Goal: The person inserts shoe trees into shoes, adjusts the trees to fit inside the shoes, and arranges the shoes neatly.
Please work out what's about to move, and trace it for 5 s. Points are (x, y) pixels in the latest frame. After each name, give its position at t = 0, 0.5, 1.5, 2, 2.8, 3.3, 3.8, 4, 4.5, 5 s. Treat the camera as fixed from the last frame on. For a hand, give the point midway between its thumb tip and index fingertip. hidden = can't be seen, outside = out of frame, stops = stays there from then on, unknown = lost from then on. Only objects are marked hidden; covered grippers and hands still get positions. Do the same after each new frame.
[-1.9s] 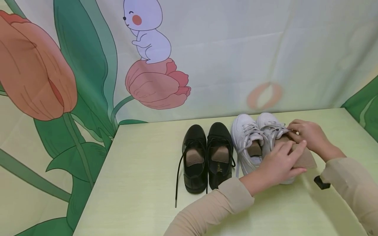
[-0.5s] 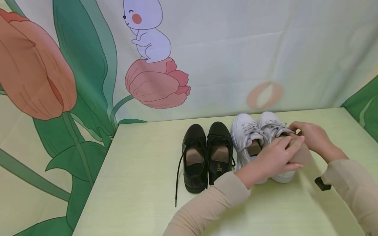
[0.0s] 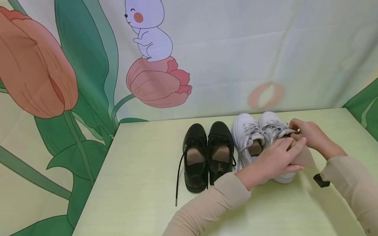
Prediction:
brown cardboard shoe tree: (299, 151) (304, 149) (295, 145) (292, 145) (292, 145) (304, 145) (305, 144) (302, 145) (299, 146) (301, 148)
left hand: (287, 150) (292, 145) (301, 152) (302, 150) (302, 145) (294, 137) (293, 135) (293, 138) (293, 142) (297, 150)

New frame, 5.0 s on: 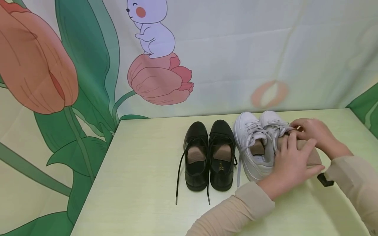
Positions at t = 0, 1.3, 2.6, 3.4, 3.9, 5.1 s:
brown cardboard shoe tree: (304, 148) (304, 146) (304, 144) stops
left hand: (300, 151) (298, 154) (289, 134) (286, 135) (288, 135) (287, 138)

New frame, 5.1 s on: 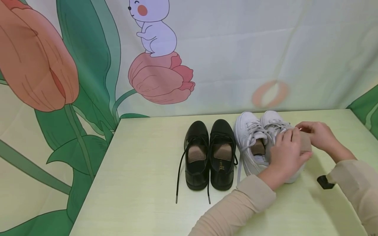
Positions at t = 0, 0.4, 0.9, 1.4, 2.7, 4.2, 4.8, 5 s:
brown cardboard shoe tree: (303, 142) (301, 142) (299, 143) (299, 143) (298, 143) (296, 144) stops
left hand: (288, 138) (286, 138) (284, 136) (283, 137) (282, 137) (280, 138) (280, 137) (278, 135)

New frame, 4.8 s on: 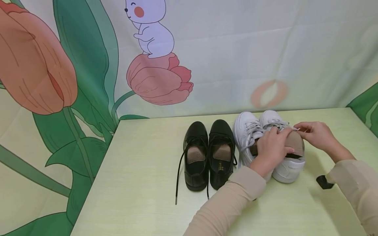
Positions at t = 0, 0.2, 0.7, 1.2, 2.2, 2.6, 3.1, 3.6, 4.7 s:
left hand: (279, 137) (277, 135) (276, 135) (275, 136) (273, 138) (274, 137) (271, 139) (273, 135) (274, 139)

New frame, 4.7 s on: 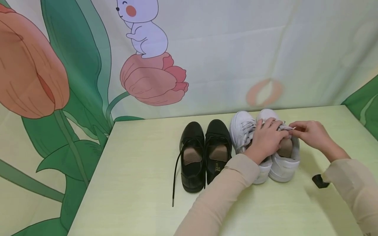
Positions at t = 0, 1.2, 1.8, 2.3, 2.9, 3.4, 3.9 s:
left hand: (270, 138) (269, 138) (269, 136) (270, 135) (268, 137) (261, 134) (253, 128)
right hand: (273, 128) (274, 133) (273, 133) (273, 133) (274, 136) (274, 137) (276, 128)

